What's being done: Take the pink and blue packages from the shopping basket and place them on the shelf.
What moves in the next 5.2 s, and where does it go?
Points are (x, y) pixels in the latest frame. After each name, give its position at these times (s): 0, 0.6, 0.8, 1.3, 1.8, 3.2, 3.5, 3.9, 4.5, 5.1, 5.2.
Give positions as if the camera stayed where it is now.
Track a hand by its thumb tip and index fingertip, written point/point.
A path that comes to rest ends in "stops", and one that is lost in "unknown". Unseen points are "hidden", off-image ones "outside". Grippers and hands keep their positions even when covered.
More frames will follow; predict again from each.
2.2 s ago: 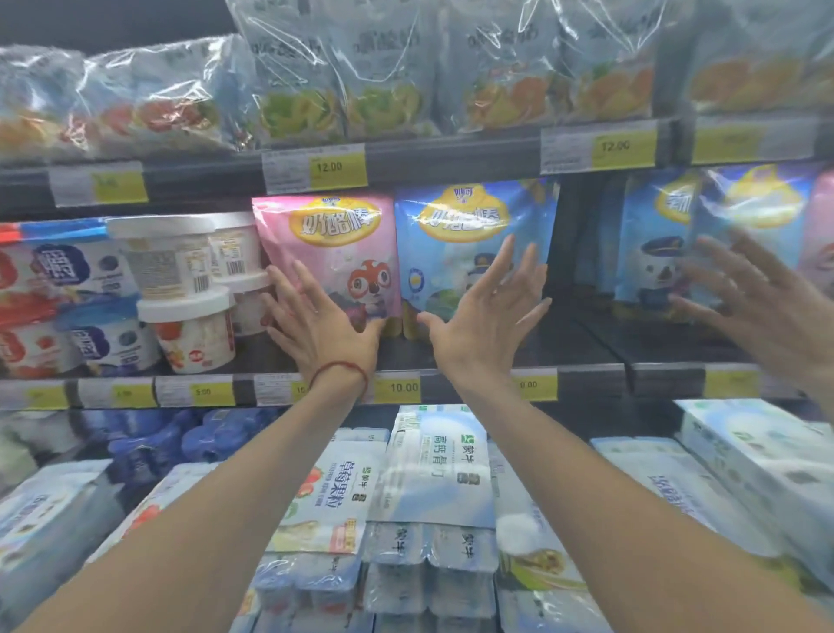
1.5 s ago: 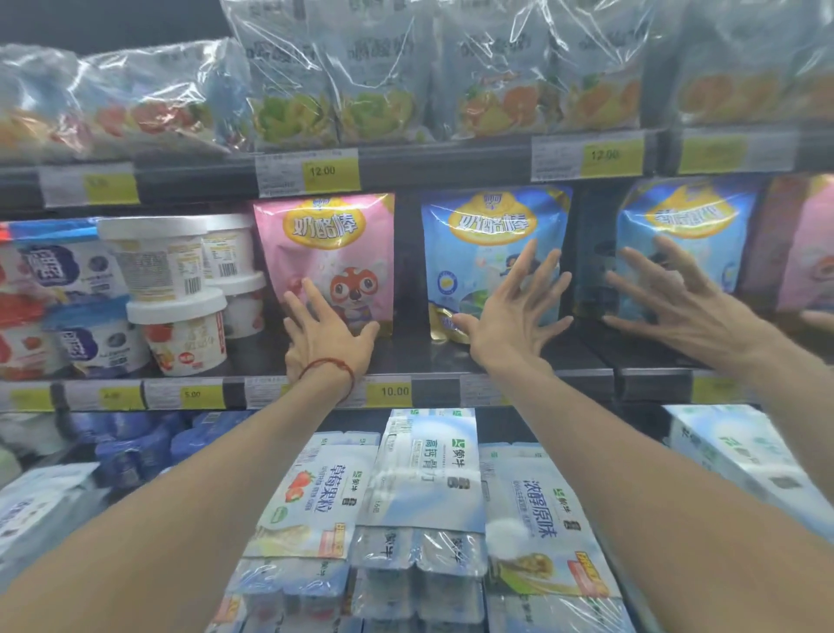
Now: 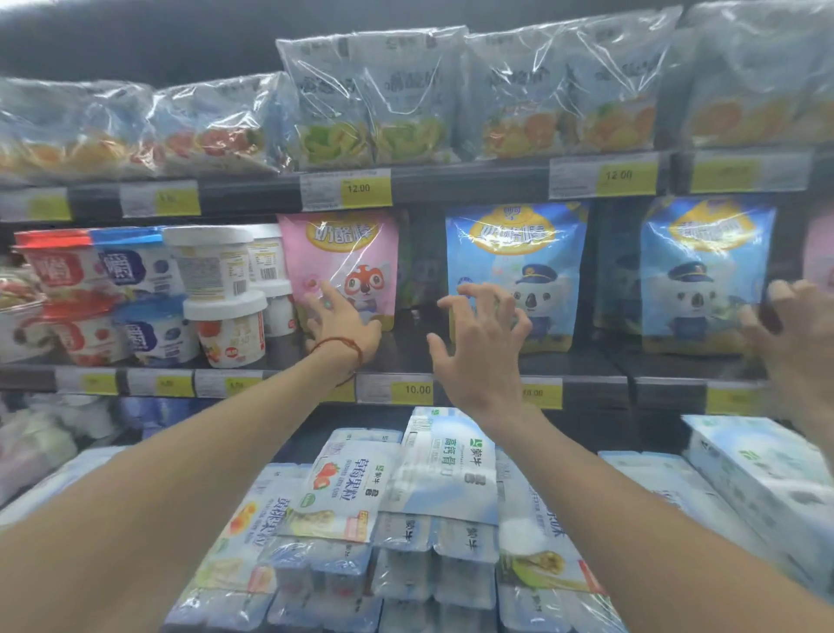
pink cheese stick pouch: (341, 271) (317, 265) stops
left hand: (374, 323)/(320, 281) (171, 426)/(178, 387) (0, 567)/(25, 513) outside unknown
right hand: (434, 338)/(444, 309) (244, 433)/(230, 418) (117, 568)/(100, 555) outside outside outside outside outside outside outside outside

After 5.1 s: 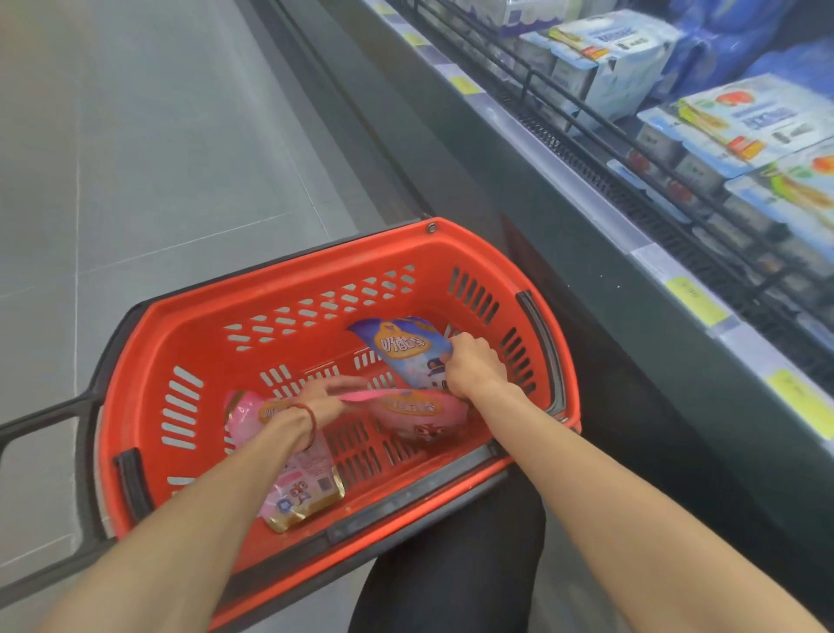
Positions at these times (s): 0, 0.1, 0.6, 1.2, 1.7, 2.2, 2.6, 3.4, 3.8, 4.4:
dark blue cheese stick pouch: (408, 352) (411, 354) (420, 331) (509, 180) outside hidden hidden hidden hidden hidden
pink cheese stick pouch: (414, 411) (424, 416) (420, 402) (413, 263) (635, 59) outside outside outside outside outside
left hand: (367, 407)/(366, 386) (373, 412)/(375, 399) (397, 373)/(405, 363) (373, 216)/(373, 219) outside unknown
right hand: (450, 366)/(451, 351) (452, 363)/(452, 354) (465, 348)/(455, 347) (552, 209)/(547, 212) outside unknown

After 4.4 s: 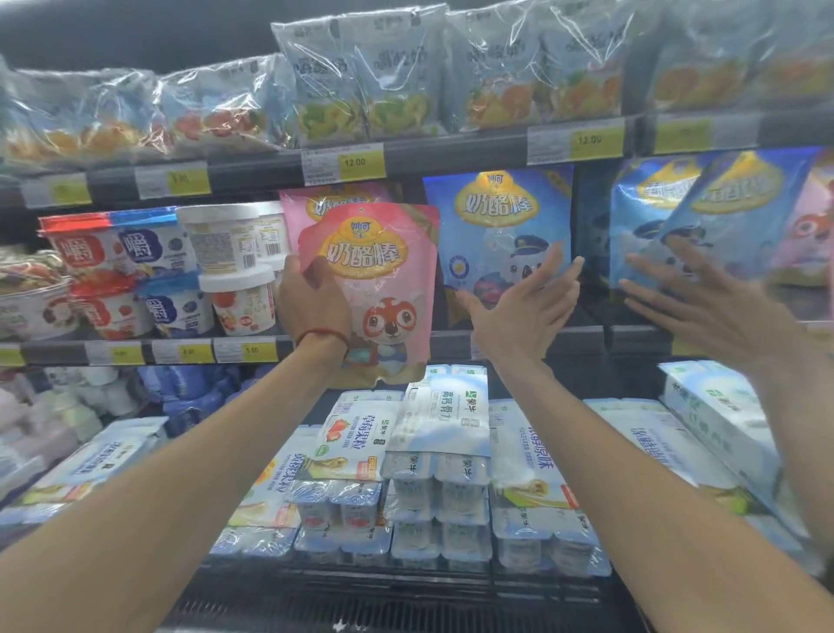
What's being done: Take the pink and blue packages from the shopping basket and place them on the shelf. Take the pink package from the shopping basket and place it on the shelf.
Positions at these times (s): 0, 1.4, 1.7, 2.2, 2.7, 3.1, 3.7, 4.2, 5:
pink cheese stick pouch: (369, 292) (352, 250) (351, 249) (356, 245) (360, 245) (359, 253) stops
left hand: (314, 260)/(320, 266) (350, 296)/(292, 246) (346, 302)/(292, 252) (322, 316)/(287, 268) (321, 312)/(289, 279) (284, 333)/(278, 304) outside outside outside
right hand: (461, 290)/(558, 249) (356, 277)/(409, 214) (346, 307)/(399, 250) (353, 303)/(391, 269) (359, 309)/(403, 265) (340, 342)/(368, 291) outside outside outside

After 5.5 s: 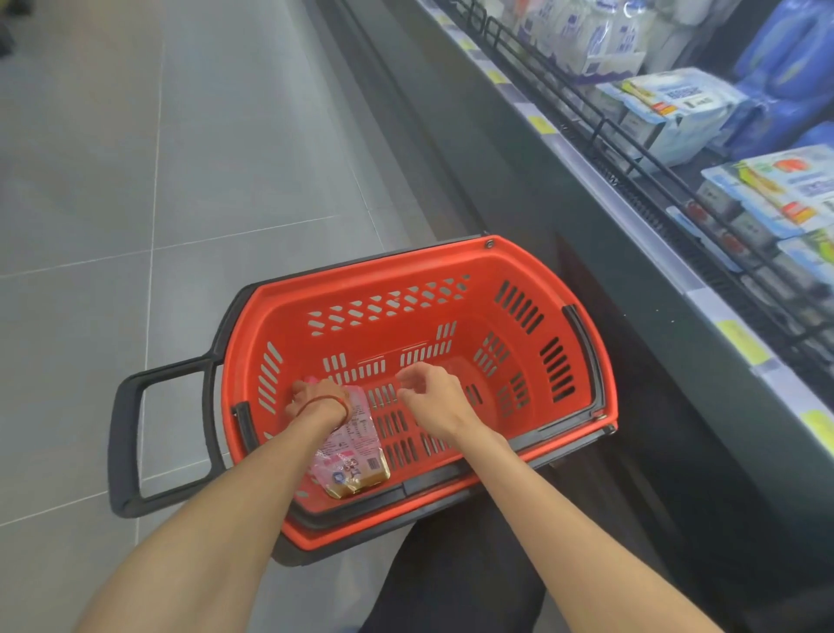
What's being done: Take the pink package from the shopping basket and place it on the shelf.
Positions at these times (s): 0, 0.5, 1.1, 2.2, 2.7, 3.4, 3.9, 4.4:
pink cheese stick pouch: (344, 444) (364, 417) (399, 380) outside hidden hidden hidden hidden
left hand: (339, 397)/(318, 397) (351, 373)/(365, 375) (372, 347)/(369, 327) outside/(761, 131) outside unknown
right hand: (405, 388)/(399, 377) (332, 441)/(381, 380) (430, 370)/(412, 362) outside unknown

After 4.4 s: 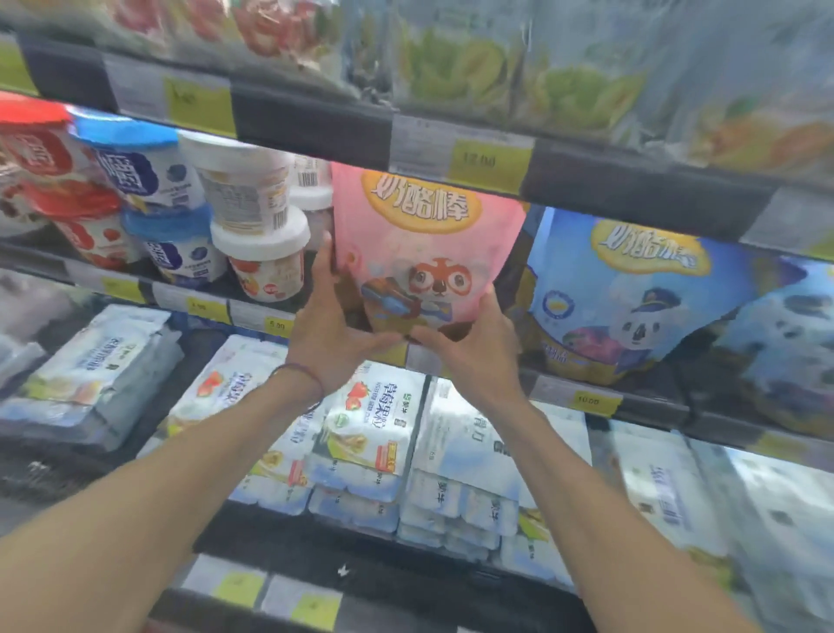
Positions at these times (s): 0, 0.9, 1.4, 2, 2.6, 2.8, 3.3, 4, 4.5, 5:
dark blue cheese stick pouch: (632, 294) (632, 294) (632, 294) (632, 294) (632, 294) (632, 294) (632, 294) (615, 299) stops
left hand: (405, 337)/(334, 237) (395, 327)/(358, 298) (344, 285)/(359, 285) (344, 288)/(350, 291) (361, 246)/(345, 239) (358, 255)/(345, 247) (368, 325)/(346, 293) (559, 305)/(547, 302) (550, 295)/(543, 302) (519, 324)/(521, 323)
right hand: (409, 325)/(452, 292) (452, 325)/(460, 309) (463, 320)/(467, 321) (472, 324)/(473, 324) (444, 249)/(482, 260) (431, 275)/(479, 261) (497, 330)/(516, 294) (722, 261)/(693, 287) (722, 263)/(732, 259) (651, 342)/(645, 354)

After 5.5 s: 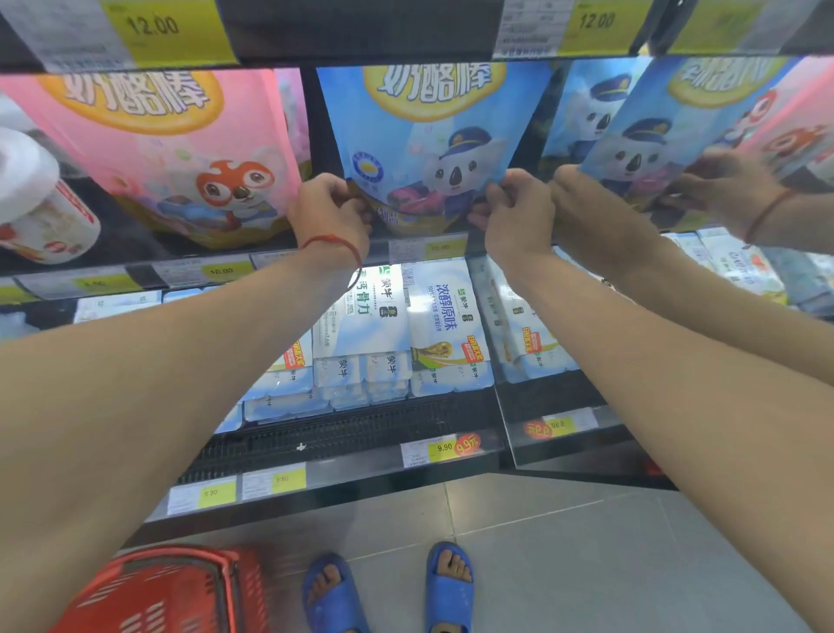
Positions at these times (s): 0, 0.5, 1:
left hand: (349, 206)/(355, 199) (339, 203)/(349, 200) (351, 224)/(348, 193)
right hand: (496, 192)/(483, 196) (508, 203)/(498, 206) (496, 208)/(488, 193)

